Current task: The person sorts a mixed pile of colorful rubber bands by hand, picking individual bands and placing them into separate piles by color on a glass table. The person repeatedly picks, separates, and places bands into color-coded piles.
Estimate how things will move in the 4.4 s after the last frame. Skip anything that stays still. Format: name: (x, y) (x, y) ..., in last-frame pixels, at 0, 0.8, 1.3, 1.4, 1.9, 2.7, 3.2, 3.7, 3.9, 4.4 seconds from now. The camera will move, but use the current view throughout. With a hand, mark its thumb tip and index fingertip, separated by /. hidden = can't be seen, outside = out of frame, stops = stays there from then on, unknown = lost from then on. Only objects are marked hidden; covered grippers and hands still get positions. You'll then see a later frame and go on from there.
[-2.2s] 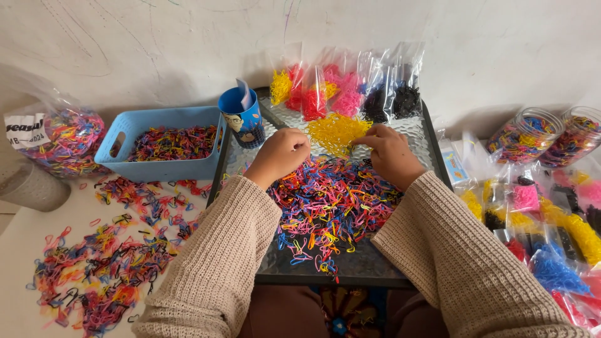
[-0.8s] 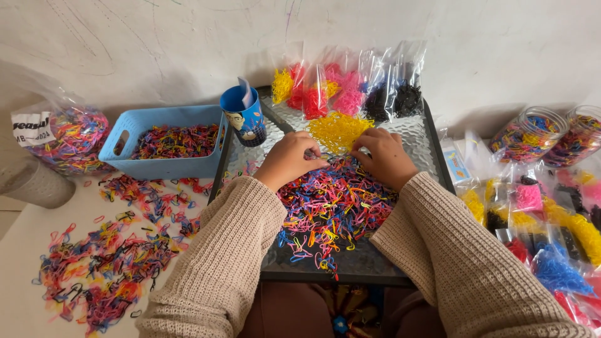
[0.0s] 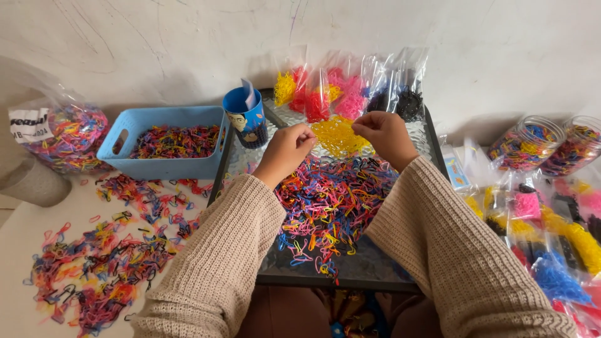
yellow rubber band: hidden (353, 147) (363, 141) (368, 140) hidden hidden hidden hidden hidden hidden
left hand: (316, 144)/(315, 140) (310, 148)/(310, 146) (303, 151)/(316, 140) (305, 151)/(319, 142) (306, 153)/(322, 156) (308, 151)/(328, 132) (308, 155)/(315, 154) (304, 155)/(311, 156) (303, 155)/(305, 164) (308, 158)/(326, 153)
right hand: (351, 128)/(352, 127) (345, 150)/(343, 144) (349, 139)/(346, 137) (353, 141)/(350, 138) (370, 145)/(356, 151) (370, 141)/(354, 145) (368, 148)/(351, 148) (368, 153)/(362, 164) (369, 149)/(356, 153) (367, 157)/(359, 168)

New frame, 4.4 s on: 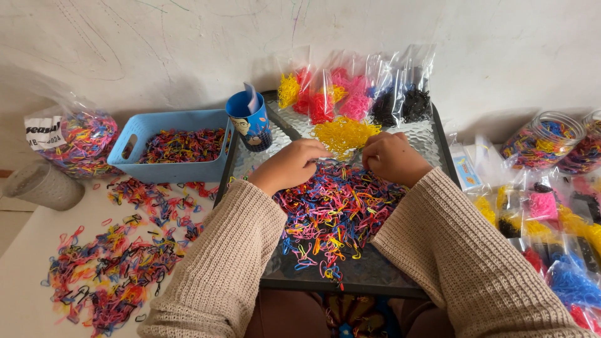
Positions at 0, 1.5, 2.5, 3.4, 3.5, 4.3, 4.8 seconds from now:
left hand: (312, 161)/(330, 156) (311, 154)/(320, 149) (317, 158)/(321, 159) (314, 161)/(307, 172) (313, 158)/(302, 172) (315, 156)/(329, 151) (316, 155)/(324, 150)
right hand: (373, 158)/(365, 170) (372, 152)/(359, 161) (362, 147)/(340, 142) (366, 148)/(347, 155) (364, 148)/(343, 151) (395, 145)/(380, 152) (405, 143)/(397, 144)

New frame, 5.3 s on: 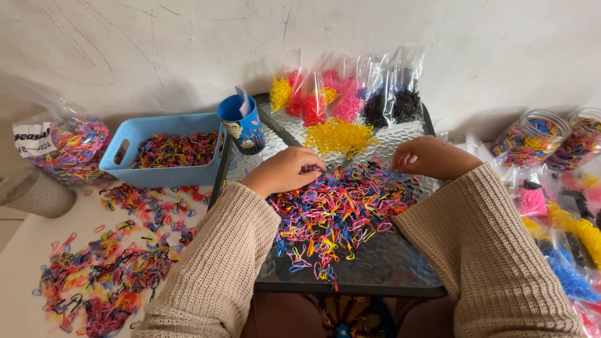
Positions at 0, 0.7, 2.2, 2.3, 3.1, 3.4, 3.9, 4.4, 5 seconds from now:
pile of mixed colorful rubber bands: (335, 207) (335, 207) (324, 206) (324, 206) (328, 209) (330, 208) (328, 210) stops
left hand: (318, 172)/(324, 169) (314, 164)/(320, 160) (289, 214)/(312, 175) (290, 211)/(312, 176) (327, 190)/(343, 179) (338, 198)/(356, 176) (320, 198)/(331, 191) (307, 191)/(319, 200) (309, 183)/(317, 187)
right hand: (397, 168)/(392, 168) (392, 140)/(384, 138) (347, 186)/(327, 179) (347, 188)/(326, 182) (355, 177)/(347, 178) (354, 191)/(353, 182) (337, 220)/(330, 204) (365, 188)/(350, 183) (332, 217)/(330, 207)

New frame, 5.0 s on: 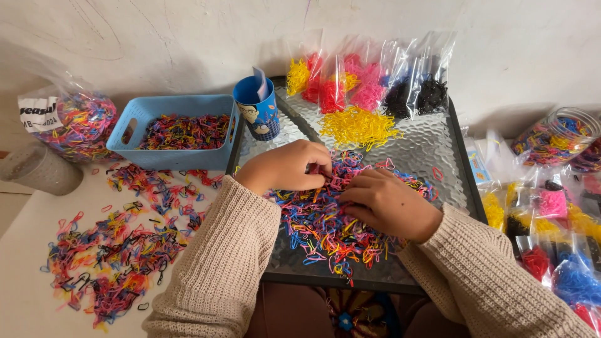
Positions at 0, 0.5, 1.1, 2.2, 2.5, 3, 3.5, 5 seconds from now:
left hand: (321, 176)/(330, 180) (328, 167)/(330, 171) (323, 188)/(328, 181) (341, 170)/(338, 169) (348, 195)/(348, 184) (331, 177)/(332, 183) (335, 179)/(330, 182) (353, 166)/(354, 169)
right hand: (343, 212)/(342, 202) (356, 183)/(355, 172) (363, 179)/(351, 167) (354, 182)/(352, 179) (366, 173)/(363, 168) (367, 171)/(368, 170) (365, 167)/(365, 165) (376, 159)/(370, 155)

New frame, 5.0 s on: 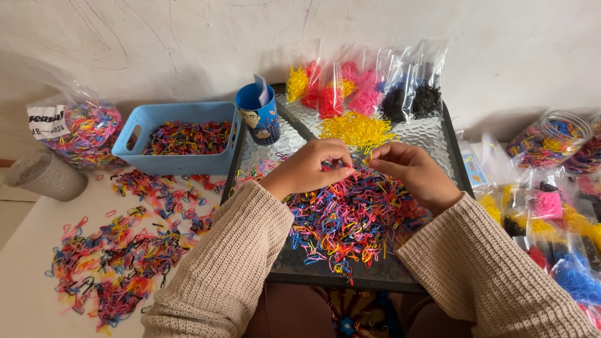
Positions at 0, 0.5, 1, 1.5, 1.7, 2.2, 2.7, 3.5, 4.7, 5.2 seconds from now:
pile of mixed colorful rubber bands: (348, 212) (348, 212) (348, 212) (348, 212) (348, 212) (348, 212) (348, 212) (347, 213) (339, 220) (342, 223)
yellow rubber band: (366, 160) (378, 134) hidden hidden hidden hidden hidden hidden hidden hidden
left hand: (350, 169)/(351, 172) (345, 162)/(346, 165) (344, 161)/(344, 168) (327, 164)/(335, 156) (320, 162)/(327, 157) (324, 158)/(336, 161) (331, 169)/(339, 171) (352, 216)/(360, 175) (341, 181)/(352, 177) (344, 187)/(346, 185)
right hand: (373, 163)/(367, 159) (378, 136)/(377, 128) (355, 161)/(353, 158) (366, 153)/(356, 147) (342, 173)/(340, 160) (374, 159)/(367, 155) (414, 174)/(404, 160) (375, 195)/(367, 172) (349, 198)/(350, 199) (363, 184)/(359, 178)

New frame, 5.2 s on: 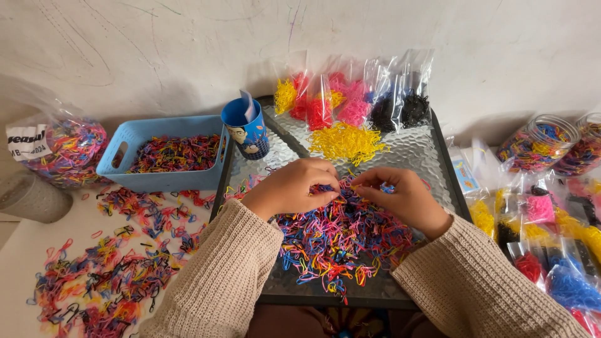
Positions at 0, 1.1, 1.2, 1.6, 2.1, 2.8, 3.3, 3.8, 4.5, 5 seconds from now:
left hand: (337, 194)/(339, 192) (348, 201)/(354, 187) (352, 204)/(356, 187) (351, 214)/(358, 200) (338, 194)/(343, 189) (340, 197)/(339, 195) (348, 185)/(351, 184) (326, 157)/(332, 151) (350, 194)/(358, 194) (342, 199)/(356, 204)
right hand: (356, 191)/(352, 185) (366, 182)/(361, 179) (368, 178)/(365, 174) (385, 162)/(377, 153) (356, 192)/(355, 187) (365, 187)/(361, 187) (364, 189)/(359, 186) (379, 177)/(368, 173) (374, 178)/(372, 173) (379, 176)/(377, 169)

